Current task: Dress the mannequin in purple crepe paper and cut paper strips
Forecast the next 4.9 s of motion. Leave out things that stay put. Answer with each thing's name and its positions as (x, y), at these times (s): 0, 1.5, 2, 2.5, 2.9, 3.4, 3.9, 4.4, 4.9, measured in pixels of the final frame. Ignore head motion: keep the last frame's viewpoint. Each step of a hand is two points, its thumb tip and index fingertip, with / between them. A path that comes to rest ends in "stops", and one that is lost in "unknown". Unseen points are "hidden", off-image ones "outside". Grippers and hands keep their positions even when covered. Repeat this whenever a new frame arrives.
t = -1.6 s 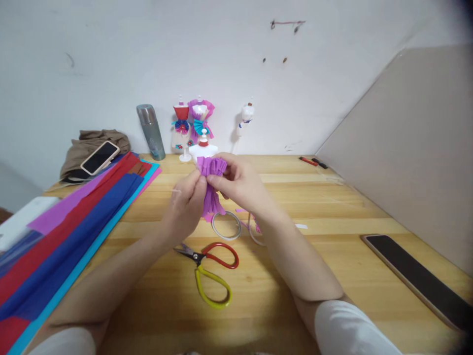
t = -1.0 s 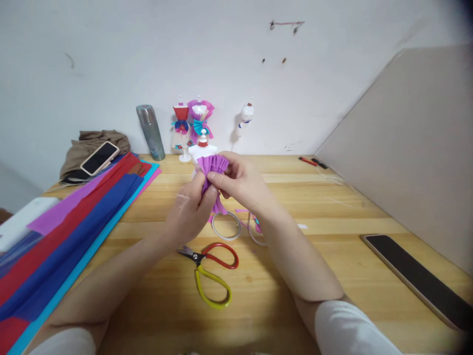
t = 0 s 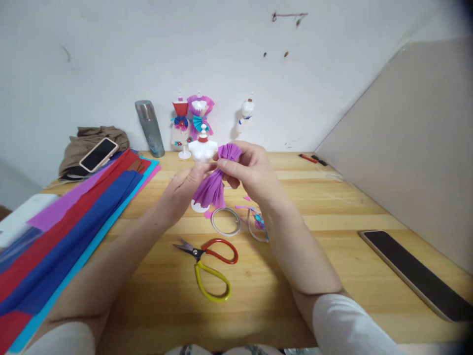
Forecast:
pleated purple crepe paper: (218, 177) (230, 156) (228, 155) (225, 157) (219, 158) stops
left hand: (213, 159)/(220, 179) (212, 173)/(199, 182) (203, 169)/(192, 172) (205, 167)/(203, 160) (198, 163)/(196, 157) (195, 166)/(198, 156) (192, 165)/(194, 163) (198, 169)/(202, 160) (195, 169)/(202, 162)
right hand: (207, 163)/(219, 163) (250, 119)/(238, 134) (245, 130)/(243, 141) (238, 132)/(238, 145) (230, 137)/(232, 147) (228, 140)/(231, 150) (229, 141)/(233, 152) (230, 139)/(233, 151) (232, 137)/(234, 152)

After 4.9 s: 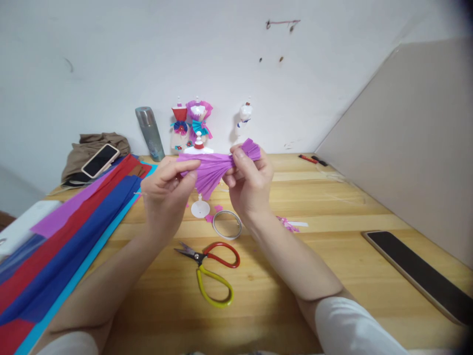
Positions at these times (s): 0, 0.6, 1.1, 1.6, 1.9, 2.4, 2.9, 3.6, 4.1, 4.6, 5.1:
pleated purple crepe paper: (219, 164) (220, 164) (221, 164) (220, 163) (216, 167) (217, 168) (222, 162) (223, 162) (223, 164) (228, 165) (229, 169)
left hand: (194, 173)/(201, 166) (195, 171)/(198, 160) (196, 170)/(194, 168) (205, 175)/(203, 164) (209, 171)/(200, 165) (206, 175)/(196, 173) (200, 170)/(194, 169) (201, 169)/(182, 158) (195, 168)/(194, 171) (205, 181)/(205, 187) (210, 193)/(215, 203)
right hand: (229, 143)/(232, 156) (231, 142)/(233, 155) (231, 143)/(233, 156) (234, 142)/(235, 156) (227, 147)/(230, 163) (223, 150)/(227, 164) (237, 140)/(236, 153) (236, 140)/(236, 152) (236, 139)/(236, 152) (232, 138)/(237, 151) (225, 144)/(232, 156)

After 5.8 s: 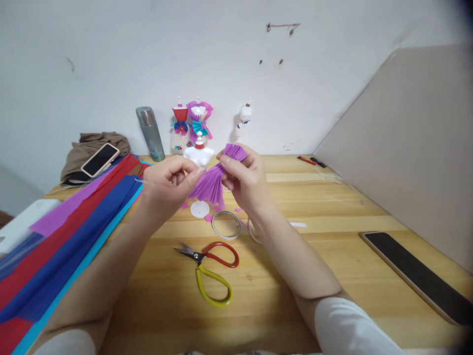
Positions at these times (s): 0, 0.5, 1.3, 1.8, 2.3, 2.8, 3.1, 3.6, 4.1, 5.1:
pleated purple crepe paper: (217, 175) (209, 176) (198, 167) (199, 167) (201, 169) (201, 168) stops
left hand: (200, 172)/(196, 181) (223, 195)/(212, 196) (210, 181)/(196, 185) (208, 181)/(189, 184) (199, 182)/(188, 188) (195, 177)/(182, 183) (198, 180)/(190, 180) stops
right hand: (212, 154)/(222, 161) (193, 175)/(204, 165) (192, 183)/(211, 179) (200, 184)/(212, 179) (206, 183)/(217, 180) (207, 179)/(218, 177) (206, 178)/(217, 176) (204, 178)/(214, 175) (203, 178)/(210, 172) (204, 176)/(210, 177)

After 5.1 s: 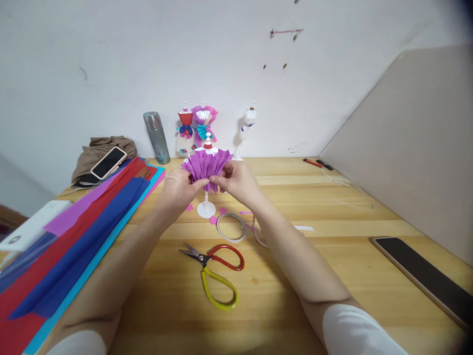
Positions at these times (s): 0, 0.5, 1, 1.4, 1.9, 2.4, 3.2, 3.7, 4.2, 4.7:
white mini mannequin with red collar: (208, 149) (208, 149) (208, 149) (208, 149) (208, 149) (208, 149) (208, 149) (208, 153) (208, 155) (209, 160)

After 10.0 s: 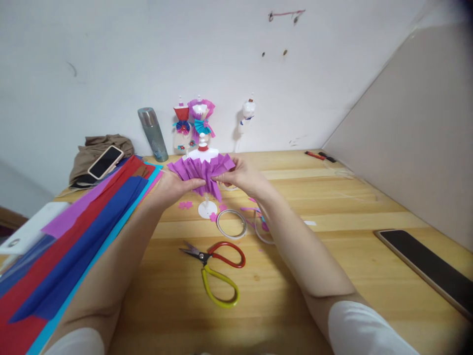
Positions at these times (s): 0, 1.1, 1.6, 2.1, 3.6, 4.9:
white mini mannequin with red collar: (203, 155) (202, 150) (202, 151) (198, 146) (199, 146) (206, 149)
left hand: (209, 180)/(200, 176) (212, 175)/(202, 169) (212, 178)/(205, 168) (208, 172)/(200, 162) unknown
right hand: (206, 179)/(215, 173) (208, 180)/(214, 169) (203, 175)/(212, 168) (200, 175)/(212, 169) (212, 171)/(218, 170) (204, 176)/(209, 171)

